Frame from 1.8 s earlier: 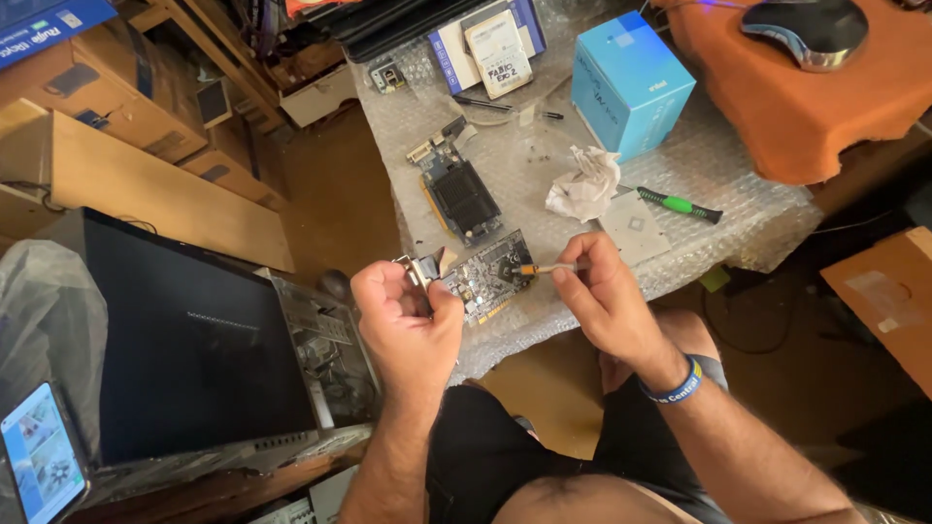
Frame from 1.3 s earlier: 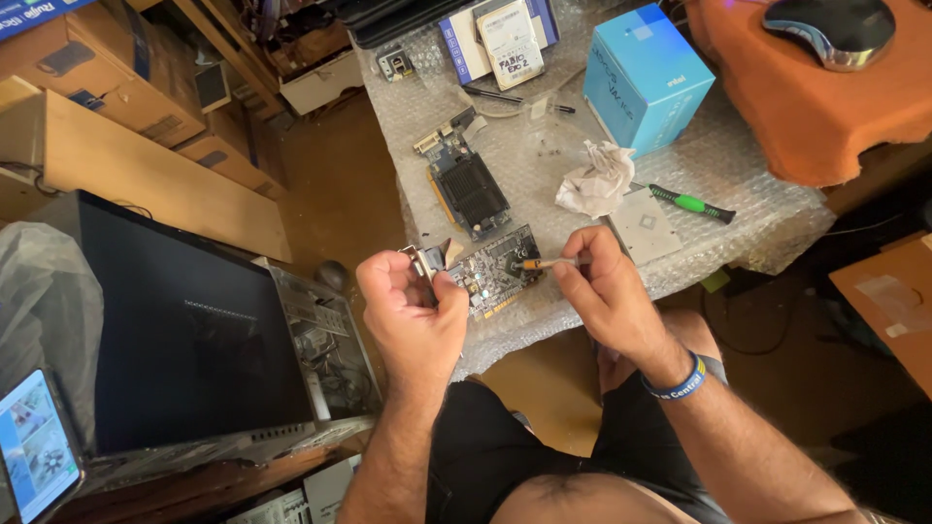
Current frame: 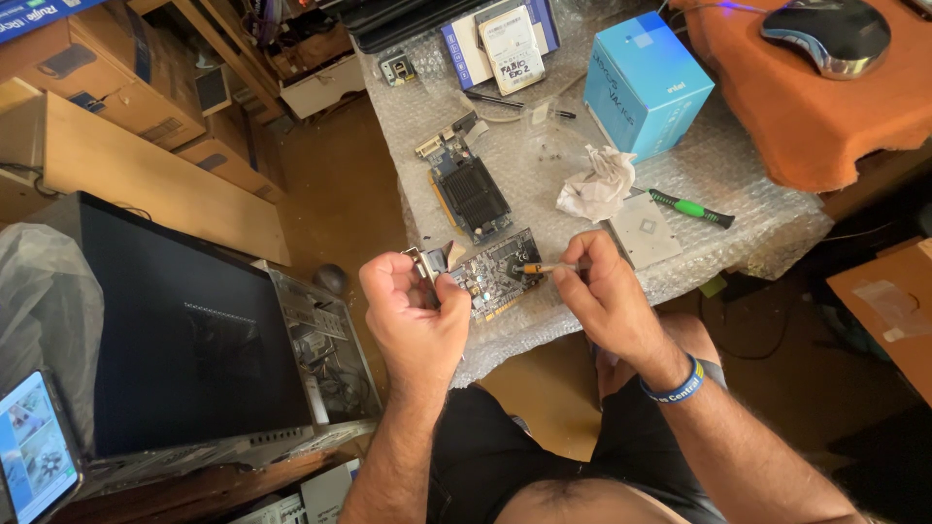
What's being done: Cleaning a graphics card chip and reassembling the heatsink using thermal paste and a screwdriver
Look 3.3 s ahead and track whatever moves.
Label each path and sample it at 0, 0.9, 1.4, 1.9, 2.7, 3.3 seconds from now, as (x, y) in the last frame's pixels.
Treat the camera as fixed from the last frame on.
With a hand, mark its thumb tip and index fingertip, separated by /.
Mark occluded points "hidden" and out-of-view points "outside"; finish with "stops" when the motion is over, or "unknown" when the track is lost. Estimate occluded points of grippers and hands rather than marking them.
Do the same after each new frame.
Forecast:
graphics card with exposed chip: (492, 277) (491, 277) (492, 276) (492, 277) (491, 281) (513, 292)
thermal paste syringe: (549, 268) (549, 268) (549, 267) (550, 268) (590, 264) (653, 203)
left hand: (441, 280)/(410, 263) (440, 282)/(410, 261) (440, 281)/(410, 263) (438, 281)/(408, 262) (427, 280)/(403, 269) (481, 233)/(479, 219)
right hand: (563, 273)/(571, 262) (565, 271)/(571, 262) (564, 273)/(572, 263) (565, 271)/(573, 261) (600, 277)/(607, 268) (659, 211)/(660, 192)

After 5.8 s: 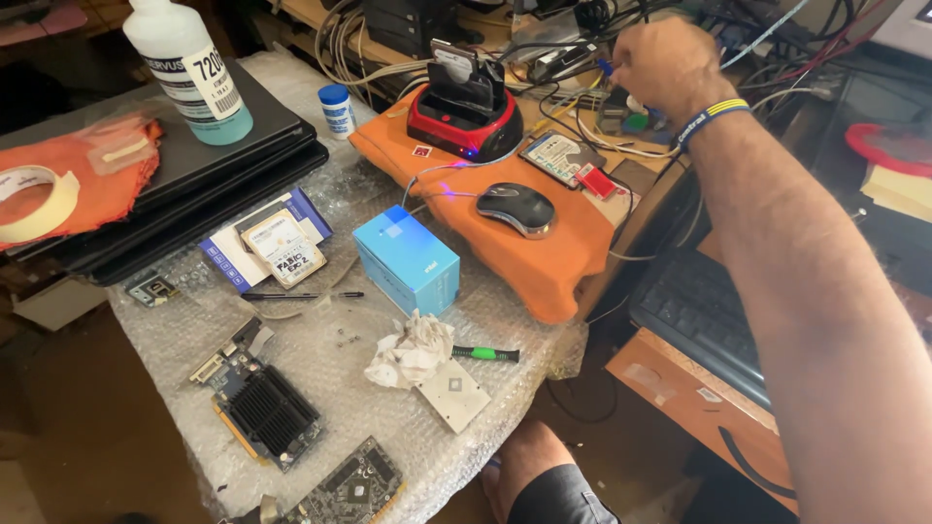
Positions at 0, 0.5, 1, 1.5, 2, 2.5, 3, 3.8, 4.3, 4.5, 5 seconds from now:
graphics card with exposed chip: (342, 493) (342, 493) (342, 493) (342, 493) (342, 493) (342, 493) (342, 493) (342, 493) (342, 493) (342, 493) (330, 513)
silver heatsink with black fan: (454, 393) (454, 393) (454, 393) (454, 393) (469, 389) (486, 403) (444, 484) outside (400, 514) (375, 465) (374, 445)
right hand: (614, 73)/(624, 68) (639, 99)/(642, 70) (552, 212)/(563, 196) (441, 446)/(472, 374) (492, 425)/(504, 359) (512, 386)/(529, 342) (445, 424)/(446, 430) outside outside/(396, 467) (401, 486)/(369, 427) (400, 477)/(375, 415)

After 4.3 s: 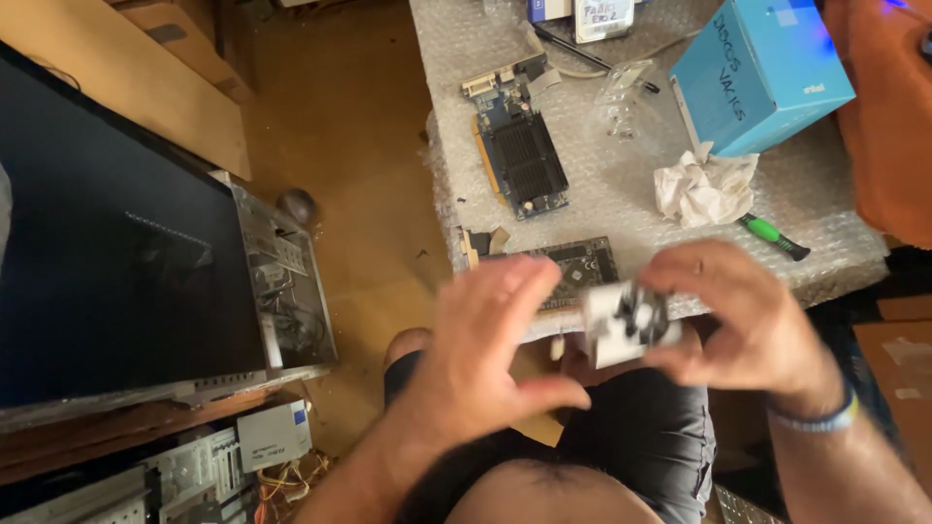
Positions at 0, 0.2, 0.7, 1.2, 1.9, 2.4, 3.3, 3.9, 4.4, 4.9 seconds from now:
graphics card with exposed chip: (565, 271) (565, 271) (539, 280) (539, 266) (552, 268) (544, 270) (559, 266) (609, 287) (629, 300) (632, 304)
silver heatsink with black fan: (629, 322) (616, 267) (622, 250) (651, 273) (617, 269) (592, 264) (740, 324) (749, 343) (745, 349) (752, 323)
left hand: (591, 404)/(553, 271) (473, 287)/(467, 240) (503, 323)/(475, 237) (488, 281)/(450, 232) (499, 247)/(482, 216) (498, 245)/(476, 205) (451, 241)/(422, 178) (487, 274)/(454, 188) (509, 299)/(474, 219) (537, 281)/(507, 208)
right hand: (648, 354)/(650, 281) (631, 300)/(632, 230) (634, 292)/(638, 223) (663, 310)/(667, 245) (638, 303)/(637, 233) (611, 292)/(607, 228) (742, 371)/(766, 286) (753, 391)/(789, 305) (752, 397)/(789, 312) (772, 387)/(813, 281)

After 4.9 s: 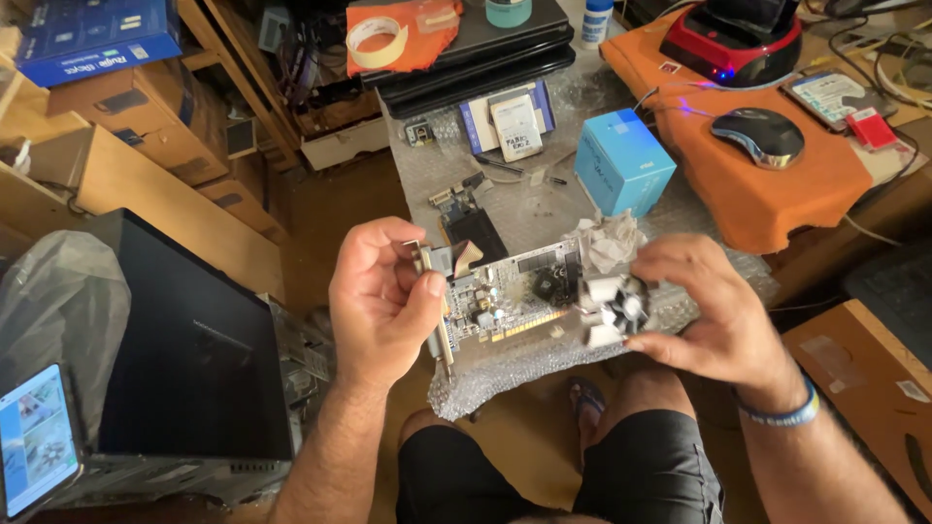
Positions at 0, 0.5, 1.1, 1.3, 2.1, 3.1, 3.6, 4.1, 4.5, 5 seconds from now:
graphics card with exposed chip: (508, 291) (510, 301) (508, 298) (508, 297) (507, 299) (482, 337) (491, 344) (501, 340) (500, 338) (494, 327)
silver heatsink with black fan: (616, 309) (557, 282) (553, 280) (553, 281) (549, 286) (514, 323) (514, 327) (519, 323) (520, 317) (518, 307)
left hand: (439, 276)/(418, 240) (440, 265)/(428, 244) (445, 267)/(436, 248) (446, 265)/(434, 245) (443, 265)/(432, 246) (452, 347)/(420, 300) (485, 387)/(492, 320) (473, 359)/(500, 332) (479, 353)/(498, 322) (477, 343)/(493, 303)
right hand: (635, 348)/(637, 271) (583, 306)/(561, 264) (574, 316)/(556, 256) (575, 318)/(558, 254) (571, 322)/(554, 259) (524, 349)/(512, 300) (528, 350)/(514, 304) (547, 366)/(539, 319) (540, 339)/(535, 311) (542, 320)/(536, 297)

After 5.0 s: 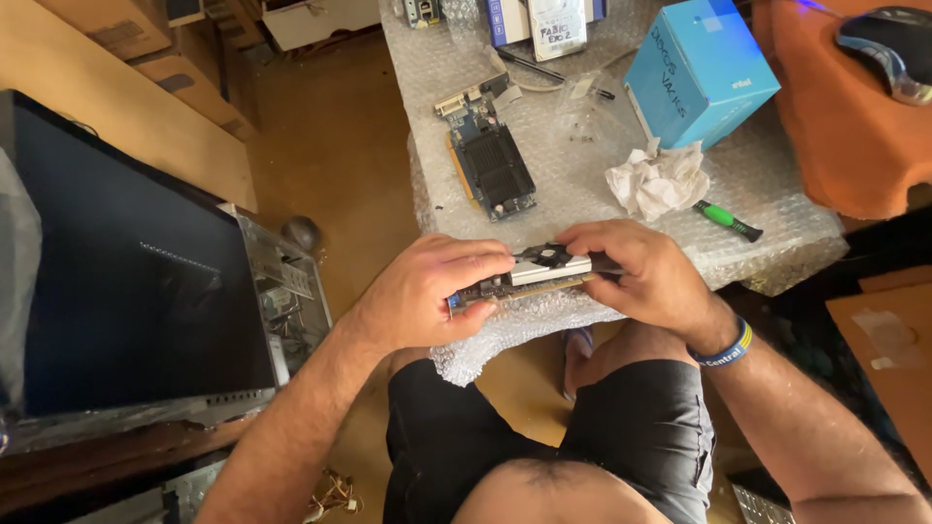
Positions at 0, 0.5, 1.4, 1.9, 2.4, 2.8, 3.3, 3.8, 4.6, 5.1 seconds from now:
graphics card with exposed chip: (517, 285) (518, 271) (535, 269) (549, 267) stops
left hand: (497, 306)/(521, 259) (499, 282)/(530, 245) (504, 258)/(498, 229) (536, 303)/(512, 228) (520, 296)/(499, 233) (521, 289)/(499, 241) stops
right hand: (574, 278)/(570, 251) (584, 270)/(578, 236) (597, 255)/(584, 246) (607, 252)/(605, 235) (614, 267)/(617, 231) (615, 272)/(620, 238) (615, 268)/(621, 238) (614, 266)/(620, 239) (607, 261)/(617, 239) (607, 262)/(617, 240)

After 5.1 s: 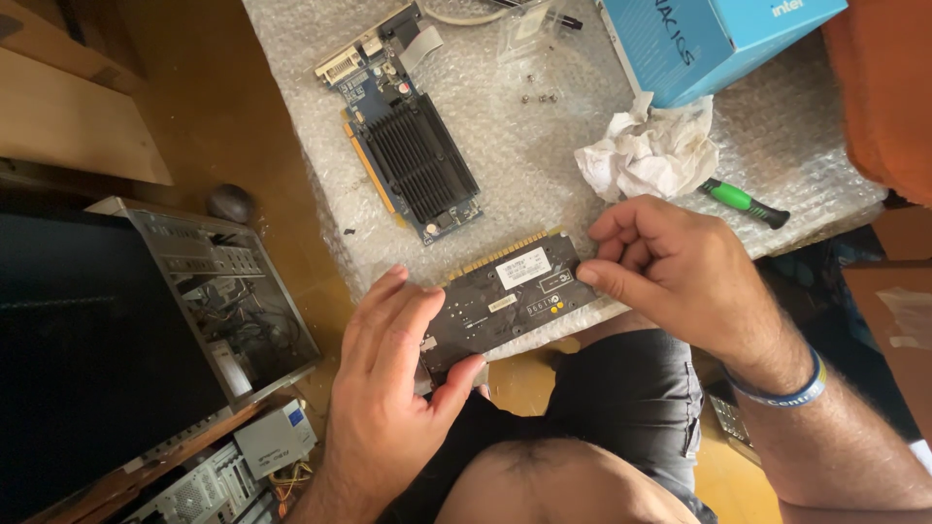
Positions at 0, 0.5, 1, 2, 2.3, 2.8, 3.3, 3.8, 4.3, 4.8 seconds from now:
graphics card with exposed chip: (501, 301) (501, 301) (505, 323) stops
green and black screwdriver: (731, 196) (731, 196) (731, 196) (800, 104) (630, 76) (614, 74) (632, 84) (697, 268) (709, 288) (692, 301)
small metal screw: hidden hidden hidden hidden (532, 83) (524, 86) (528, 81) (502, 261) (496, 273) hidden
left hand: (473, 346)/(436, 296) (475, 350)/(433, 297) (420, 369)/(367, 303) (414, 360)/(396, 313) (368, 380)/(348, 336) (360, 379)/(341, 338) (382, 363)/(367, 326) (496, 287)/(489, 236) (502, 282)/(493, 270) (497, 278)/(493, 289)
right hand: (582, 276)/(595, 243) (583, 275)/(595, 244) (725, 243)/(740, 232) (812, 107)/(866, 85) (641, 88)/(671, 50) (620, 85)/(649, 50) (645, 96)/(675, 58) (734, 293)/(732, 252) (744, 312)/(744, 277) (723, 327)/(727, 289)

